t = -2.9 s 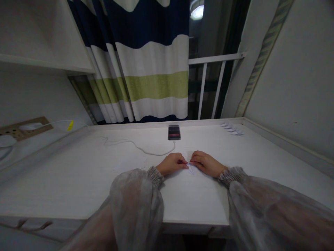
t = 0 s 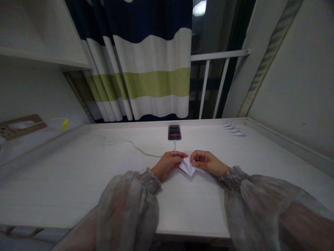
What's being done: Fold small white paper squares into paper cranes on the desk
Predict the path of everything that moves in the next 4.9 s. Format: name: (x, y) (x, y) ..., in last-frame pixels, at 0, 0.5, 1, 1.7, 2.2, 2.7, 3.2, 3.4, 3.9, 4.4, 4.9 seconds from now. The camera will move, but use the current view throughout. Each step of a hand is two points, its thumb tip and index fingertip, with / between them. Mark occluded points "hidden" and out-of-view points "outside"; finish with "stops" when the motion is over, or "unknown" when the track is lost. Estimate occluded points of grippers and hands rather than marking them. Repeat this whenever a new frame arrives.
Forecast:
left hand: (186, 162)/(188, 158) (187, 166)/(189, 157) (183, 161)/(187, 155) (186, 162)/(190, 160) (190, 163)/(193, 163) (192, 177)/(194, 165) (192, 180)/(194, 167) (193, 181)/(196, 167) (193, 180)/(195, 167) (193, 178)/(194, 166) (192, 176)/(195, 165)
right hand: (191, 165)/(192, 162) (193, 160)/(193, 161) (194, 167)/(186, 164) (194, 167)/(189, 168) (193, 168)/(190, 171) (193, 169)/(192, 173) (194, 173)/(193, 175) (192, 174)/(193, 175) (192, 171)/(191, 173) stops

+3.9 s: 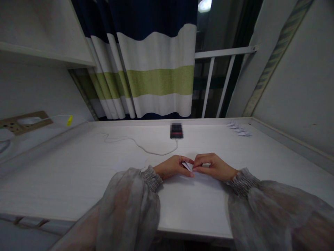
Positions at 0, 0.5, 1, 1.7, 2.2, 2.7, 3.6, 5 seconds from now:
partly folded white paper square: (189, 167) (188, 167) (187, 164) (187, 162) (189, 162) (189, 161) (192, 160) (190, 157)
left hand: (195, 179)/(198, 166) (195, 177)/(197, 165) (195, 175)/(197, 164) (193, 170)/(195, 157) (192, 168)/(191, 151) (191, 164)/(189, 149) (190, 159)/(191, 154) (190, 154)/(190, 151)
right hand: (194, 170)/(193, 172) (194, 170)/(193, 171) (194, 170)/(191, 170) (194, 166)/(188, 159) (193, 161)/(190, 160) (193, 159)/(192, 161) (195, 156)/(191, 154) (193, 157)/(191, 150)

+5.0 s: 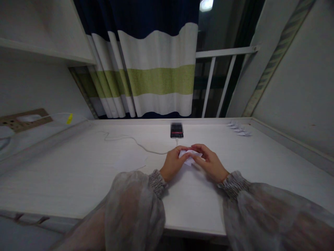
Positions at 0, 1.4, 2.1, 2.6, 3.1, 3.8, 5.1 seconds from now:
partly folded white paper square: (190, 156) (189, 159) (190, 163) (192, 164) stops
left hand: (190, 154)/(190, 150) (189, 155)/(186, 152) (193, 156)/(189, 155) (194, 159)/(192, 158) (195, 161)/(193, 159) stops
right hand: (193, 156)/(191, 149) (193, 152)/(191, 152) (195, 154)/(189, 153) (196, 156)/(193, 156) (198, 158)/(193, 157) (197, 157)/(194, 155) (197, 156)/(196, 157)

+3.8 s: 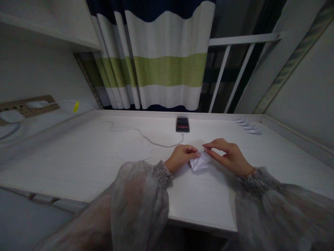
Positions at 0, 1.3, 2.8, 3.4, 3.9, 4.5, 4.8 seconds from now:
right hand: (206, 151)/(202, 149) (206, 151)/(204, 152) (208, 145)/(205, 151) (204, 149)/(202, 148) (205, 148)/(203, 148) (209, 142)/(205, 146) (201, 150)/(201, 148)

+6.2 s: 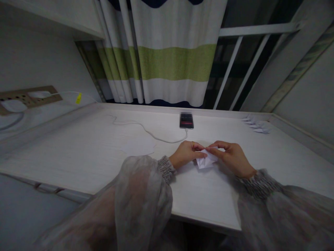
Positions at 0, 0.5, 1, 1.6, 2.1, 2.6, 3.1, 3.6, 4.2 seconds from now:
partly folded white paper square: (207, 159) (207, 155) (209, 152) (209, 152) (204, 161) (203, 151) (203, 152) (205, 153) (205, 155)
left hand: (208, 157)/(207, 152) (209, 156)/(208, 148) (209, 153)/(208, 144) (208, 164)/(209, 144) (212, 160)/(211, 156) (209, 147)/(206, 147) (208, 147)/(205, 150) (208, 144)/(205, 148) (212, 153)/(208, 152)
right hand: (207, 148)/(207, 152) (209, 145)/(209, 149) (213, 143)/(212, 145) (213, 143)/(212, 146) (209, 148)/(205, 152) (210, 146)/(207, 145) (207, 150)/(208, 146) (205, 150)/(208, 145) (208, 146)/(207, 146)

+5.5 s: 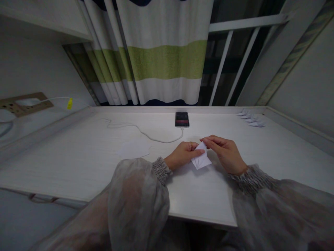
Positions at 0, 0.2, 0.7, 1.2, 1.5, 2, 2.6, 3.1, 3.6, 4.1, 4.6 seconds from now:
partly folded white paper square: (201, 157) (201, 158) (198, 152) (195, 148) (196, 145) (193, 144) (199, 151) (197, 147) (198, 147) (197, 153) (195, 151)
left hand: (208, 152)/(203, 157) (208, 154)/(204, 157) (204, 147)/(199, 148) (202, 142)/(195, 142) (200, 141)/(191, 137) (193, 141)/(185, 133) (199, 148)/(195, 143) (195, 145)/(190, 140) (196, 143)/(193, 142) (190, 151)/(193, 148) (193, 158)/(194, 153)
right hand: (204, 140)/(201, 143) (204, 141)/(202, 144) (202, 141)/(201, 143) (195, 148)/(197, 146) (194, 152)/(194, 147) (200, 147)/(202, 141) (198, 145)/(199, 148) (200, 144)/(200, 142) (198, 144)/(198, 144) (201, 148)/(199, 146) (200, 157)/(195, 154)

